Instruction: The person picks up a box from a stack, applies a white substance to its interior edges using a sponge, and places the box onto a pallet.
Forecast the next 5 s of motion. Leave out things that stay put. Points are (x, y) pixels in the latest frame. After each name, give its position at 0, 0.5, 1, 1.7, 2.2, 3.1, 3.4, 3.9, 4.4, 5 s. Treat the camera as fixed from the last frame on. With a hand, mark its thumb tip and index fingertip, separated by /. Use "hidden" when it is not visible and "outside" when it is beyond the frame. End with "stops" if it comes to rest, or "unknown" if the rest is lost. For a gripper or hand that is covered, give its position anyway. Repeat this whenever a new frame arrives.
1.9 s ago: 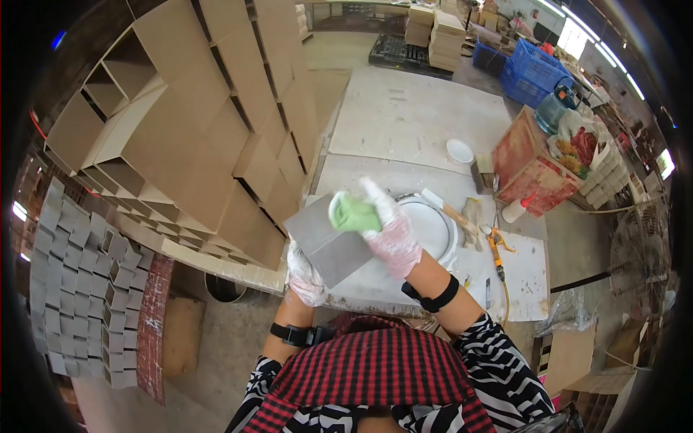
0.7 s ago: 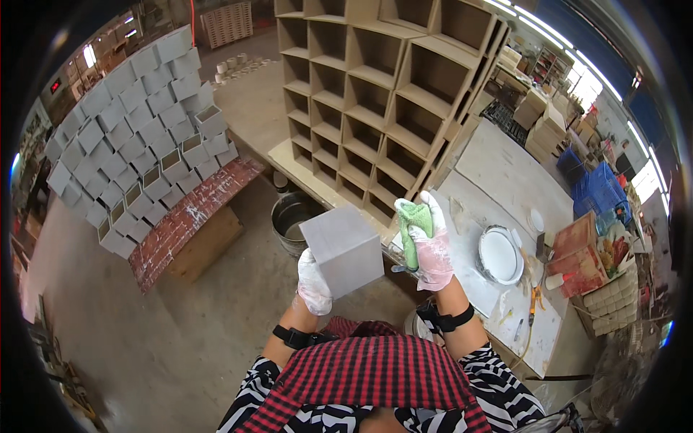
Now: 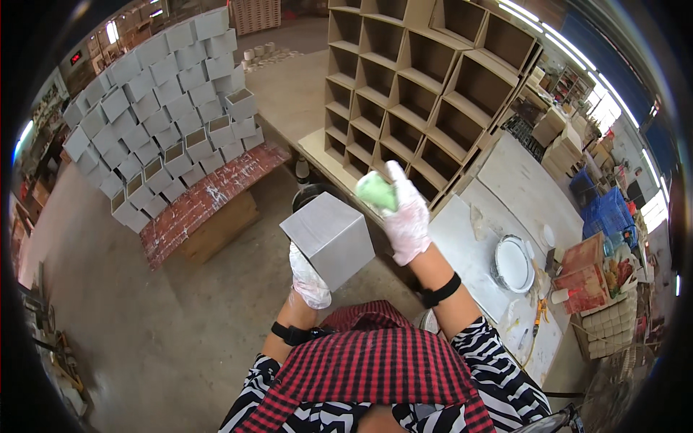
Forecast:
gray painted box: (328, 239) (328, 237) (338, 244) (327, 246) (315, 250) (299, 250) (287, 229) (291, 199) (334, 212) (350, 241)
green sponge cloth: (376, 193) (358, 191) (352, 174) (373, 181) (372, 205) (271, 184) (294, 168) (294, 232) (318, 242) (329, 217)
left hand: (303, 228)/(322, 212) (300, 222)/(321, 207) (304, 222)/(332, 213) (294, 226)/(323, 215) (279, 236)/(299, 226) (259, 242)/(285, 226) (263, 227)/(277, 216) (278, 198)/(294, 189) (311, 211)/(326, 205) (337, 213)/(352, 206)
right hand: (376, 202)/(385, 166) (356, 207)/(369, 163) (359, 188)/(351, 146) (370, 184)/(382, 150) (369, 210)/(376, 175) (282, 195)/(266, 154) (290, 168)/(291, 140) (303, 217)/(277, 201) (324, 226)/(305, 208) (344, 210)/(323, 183)

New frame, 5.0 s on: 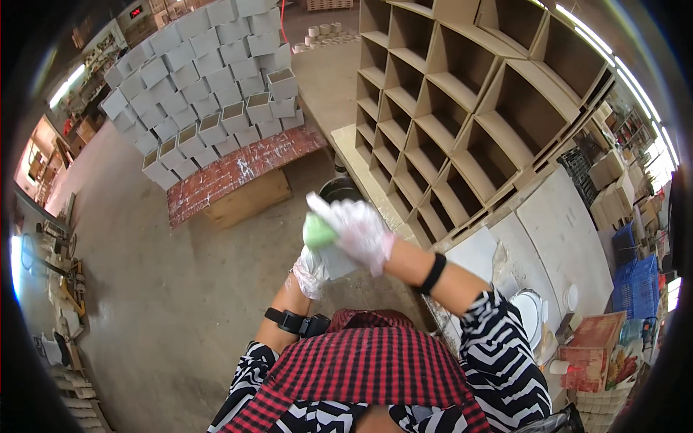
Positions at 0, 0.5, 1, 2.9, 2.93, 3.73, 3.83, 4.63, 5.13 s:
gray painted box: (341, 258) (304, 230) (255, 218) (250, 100) (251, 100) (259, 101) (260, 102) (253, 88) (253, 88)
green sponge cloth: (318, 231) (363, 186) (289, 167) (319, 132) (319, 133) (316, 131) (315, 130) (314, 143) (358, 258)
left hand: (334, 225)/(355, 221) (329, 243)/(320, 213) (271, 231)/(268, 208) (253, 86)/(261, 96) (255, 86)/(263, 96) (266, 86)/(271, 97) (267, 88)/(271, 99) (264, 76)/(269, 73) (351, 47)/(369, 34)
right hand: (339, 226)/(318, 193) (362, 176)/(361, 159) (290, 160)/(285, 154) (321, 124)/(323, 126) (323, 125)/(324, 127) (320, 124)/(323, 125) (319, 123)/(322, 125) (317, 139)/(324, 137) (360, 252)/(372, 250)

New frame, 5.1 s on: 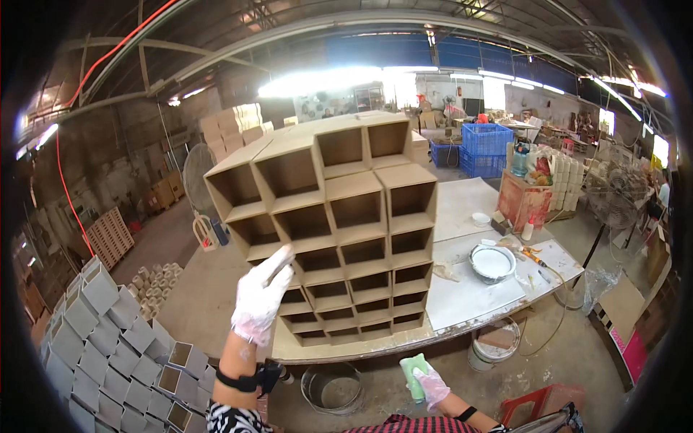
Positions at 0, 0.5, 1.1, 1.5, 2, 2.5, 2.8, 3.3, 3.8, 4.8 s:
green sponge cloth: (415, 375) (472, 373) (479, 344) (514, 328) (513, 303) (489, 280) (465, 289) (466, 307) (469, 317) (468, 302)
brown fiberboard box: (289, 173) (283, 166) (378, 139) (494, 264) (450, 296) (459, 306) (462, 317) (466, 324) (468, 324) (461, 324)
left hand: (288, 272)/(285, 251) (283, 170)/(289, 167) (356, 141)/(376, 129) (478, 252)/(487, 250) (438, 287)/(448, 286) (443, 303)/(446, 303) (443, 299)/(452, 303) (444, 313)/(440, 325) stops
right hand: (412, 371)/(411, 362) (475, 368)/(474, 360) (482, 337)/(481, 332) (518, 321)/(515, 318) (512, 298)/(510, 296) (488, 280)/(486, 273) (470, 294)/(467, 284) (477, 306)/(469, 301) (477, 315)/(465, 314) (478, 303)/(465, 300)

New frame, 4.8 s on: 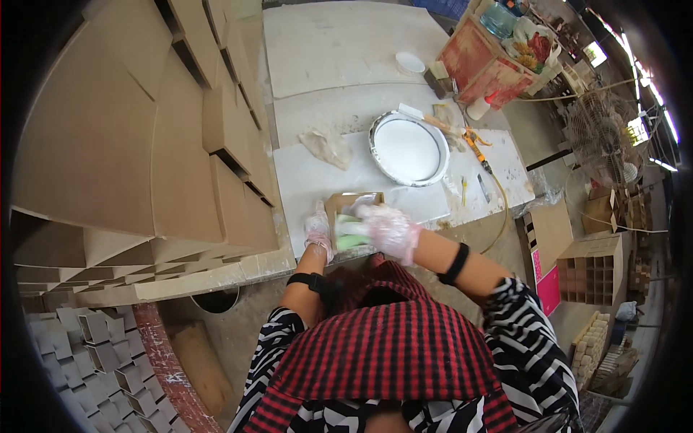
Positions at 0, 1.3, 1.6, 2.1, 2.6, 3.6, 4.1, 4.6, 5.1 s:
green sponge cloth: (350, 233) (381, 202) (397, 240) (352, 242) (368, 255) (366, 206) (368, 196) (352, 197) (333, 201)
right hand: (367, 237)/(346, 229) (392, 214)/(383, 199) (388, 248)/(386, 237) (353, 247)/(349, 240) (368, 255)/(362, 248) (370, 219)/(384, 217) (368, 202)/(376, 194) (354, 202)/(355, 188) (344, 207)/(338, 194)

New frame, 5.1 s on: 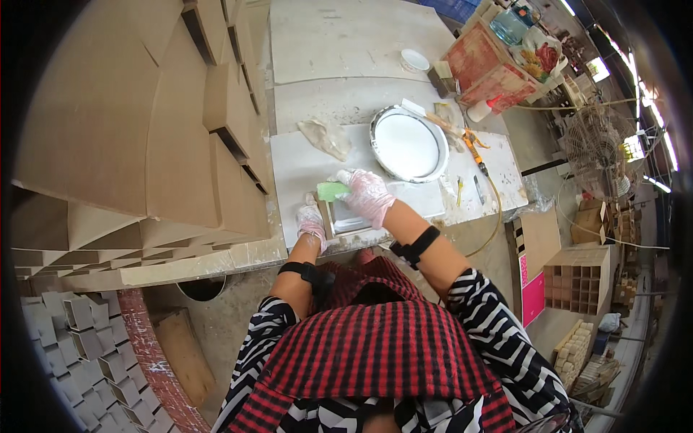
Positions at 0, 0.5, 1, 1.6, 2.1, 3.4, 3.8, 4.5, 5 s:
green sponge cloth: (331, 192) (340, 212) (344, 237) (358, 243) (358, 243) (375, 231) (372, 224) (347, 220) (342, 241)
right hand: (342, 198)/(337, 185) (345, 220)/(336, 211) (349, 241)/(341, 234) (366, 246)/(358, 240) (364, 245)/(360, 243) (386, 230)/(386, 227) (372, 223)/(370, 221) (355, 217)/(350, 202) (349, 237)/(342, 225)

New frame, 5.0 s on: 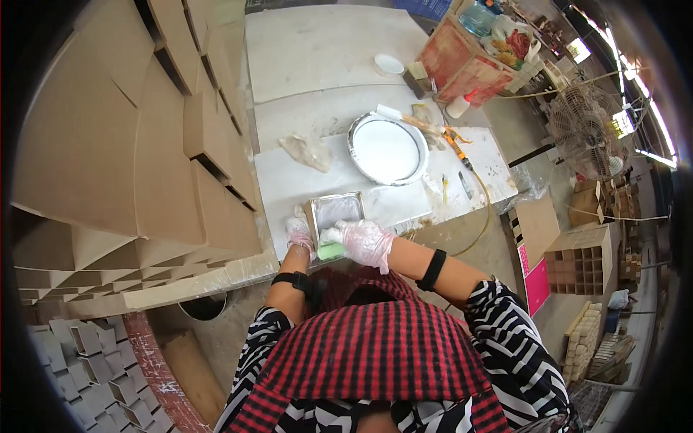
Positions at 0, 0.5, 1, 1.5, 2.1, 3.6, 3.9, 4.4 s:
green sponge cloth: (330, 249) (341, 199) (382, 208) (366, 190) (369, 222) (314, 238) (296, 220) (305, 227)
brown fiberboard box: (336, 220) (331, 214) (321, 219) (323, 215) (325, 217) (333, 220) stops
left hand: (299, 202)/(306, 218) (296, 201)/(302, 216) (293, 197)/(296, 204) (357, 226)/(338, 224) (341, 251)/(323, 233) (363, 253)/(365, 234) (347, 240)/(352, 224) (350, 245)/(347, 225)
right hand: (337, 245)/(328, 233) (354, 212)/(351, 197) (378, 208)/(379, 192) (366, 193)/(364, 176) (372, 225)/(364, 210) (321, 234)/(312, 234) (305, 217)/(292, 217) (307, 219)/(298, 219)

